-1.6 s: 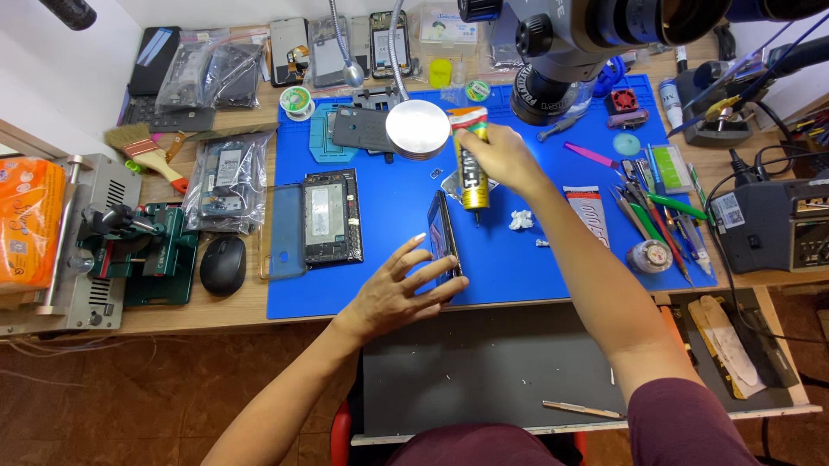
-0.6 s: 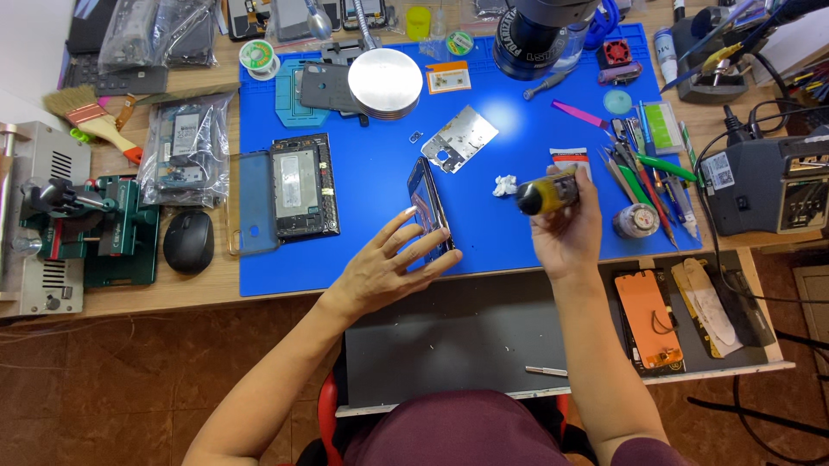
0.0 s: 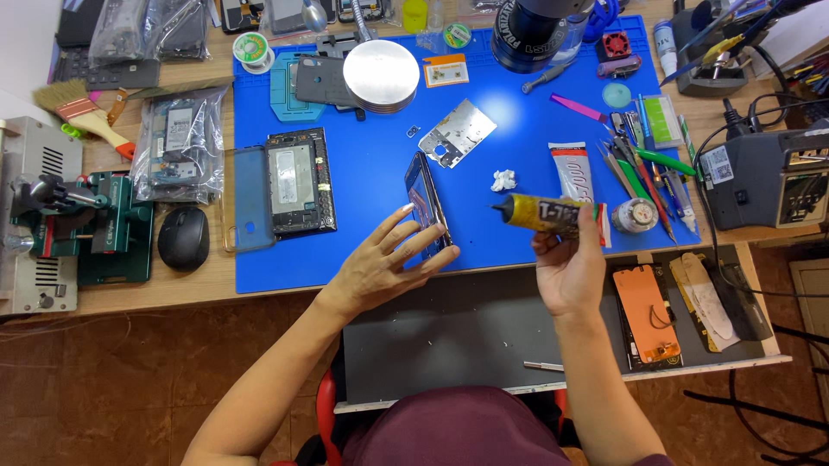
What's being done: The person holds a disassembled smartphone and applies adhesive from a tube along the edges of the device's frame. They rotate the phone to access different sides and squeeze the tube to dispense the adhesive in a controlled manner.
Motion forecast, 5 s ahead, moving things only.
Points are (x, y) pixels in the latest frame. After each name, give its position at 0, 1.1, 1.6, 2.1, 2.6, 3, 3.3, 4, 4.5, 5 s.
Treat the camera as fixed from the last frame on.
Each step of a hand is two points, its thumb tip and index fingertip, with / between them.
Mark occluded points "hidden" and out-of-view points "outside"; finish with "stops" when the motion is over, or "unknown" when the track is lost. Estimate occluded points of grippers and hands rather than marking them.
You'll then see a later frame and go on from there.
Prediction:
black disassembled smartphone: (426, 202) (427, 203) (427, 204) (428, 205) (427, 205) (425, 198) (420, 197) (415, 203) (401, 198) (402, 196)
yellow and black T-7000 glue tube: (551, 215) (535, 232) (534, 229) (533, 224) (533, 223) (564, 189) (573, 199) (474, 188) (447, 305) (449, 286)
left hand: (434, 259)/(459, 251) (441, 261)/(460, 254) (439, 263)/(456, 256) (439, 265)/(458, 256) (440, 264)/(459, 257) (435, 263)/(454, 248) (430, 251)/(447, 225) (427, 247)/(428, 199) (418, 231)/(405, 169) (418, 230)/(404, 169)
right hand: (597, 209)/(571, 213) (568, 216)/(557, 207) (567, 213)/(554, 206) (561, 203)/(551, 196) (562, 202)/(551, 192) (602, 199)/(575, 194) (570, 241)/(560, 207) (454, 203)/(465, 166) (455, 326)/(454, 299) (492, 231)/(494, 228)

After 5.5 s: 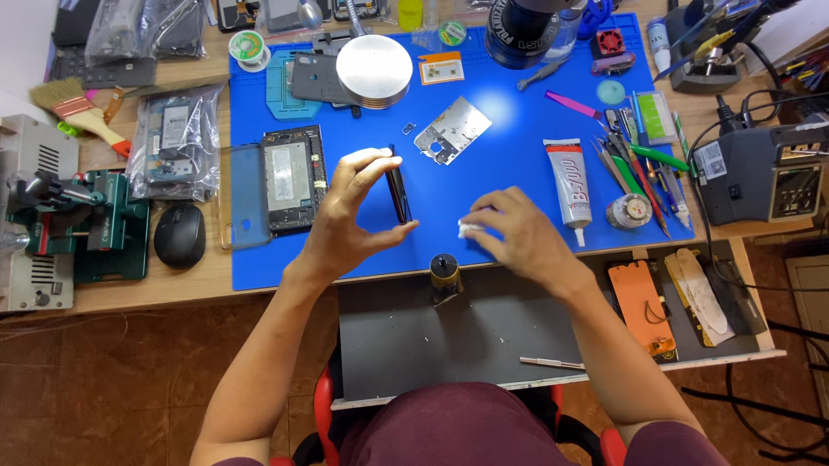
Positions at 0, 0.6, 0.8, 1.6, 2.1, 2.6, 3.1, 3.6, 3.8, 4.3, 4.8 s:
black disassembled smartphone: (398, 189) (395, 186) (392, 185) (391, 183) (393, 200) (395, 198) (385, 193) (331, 175) (322, 181) (318, 178) (335, 182)
yellow and black T-7000 glue tube: (446, 280) (446, 280) (446, 280) (446, 280) (446, 280) (446, 280) (446, 280) (440, 282) (446, 292) (512, 187) (506, 169)
crumpled white tissue: (469, 229) (462, 239) (468, 255) (504, 216) (504, 216) (504, 216) (504, 216) (504, 216) (504, 216) (504, 216) hidden
left hand: (415, 222)/(398, 159) (415, 217)/(396, 152) (414, 215)/(392, 151) (397, 201)/(364, 138) (395, 208)/(372, 145) (395, 201)/(367, 142) (371, 182)/(346, 136) (264, 164)/(279, 156) (245, 176)/(266, 163) (235, 187)/(278, 193) (256, 192)/(300, 198)
right hand: (466, 234)/(467, 223) (465, 240)/(464, 242) (470, 252)/(470, 255) (463, 226)/(460, 188) (401, 227)/(389, 168) (400, 217)/(386, 168) (418, 184)/(413, 138) (448, 301)/(453, 276) (451, 312)/(454, 284) (521, 226)/(544, 180) (565, 170)/(531, 153)

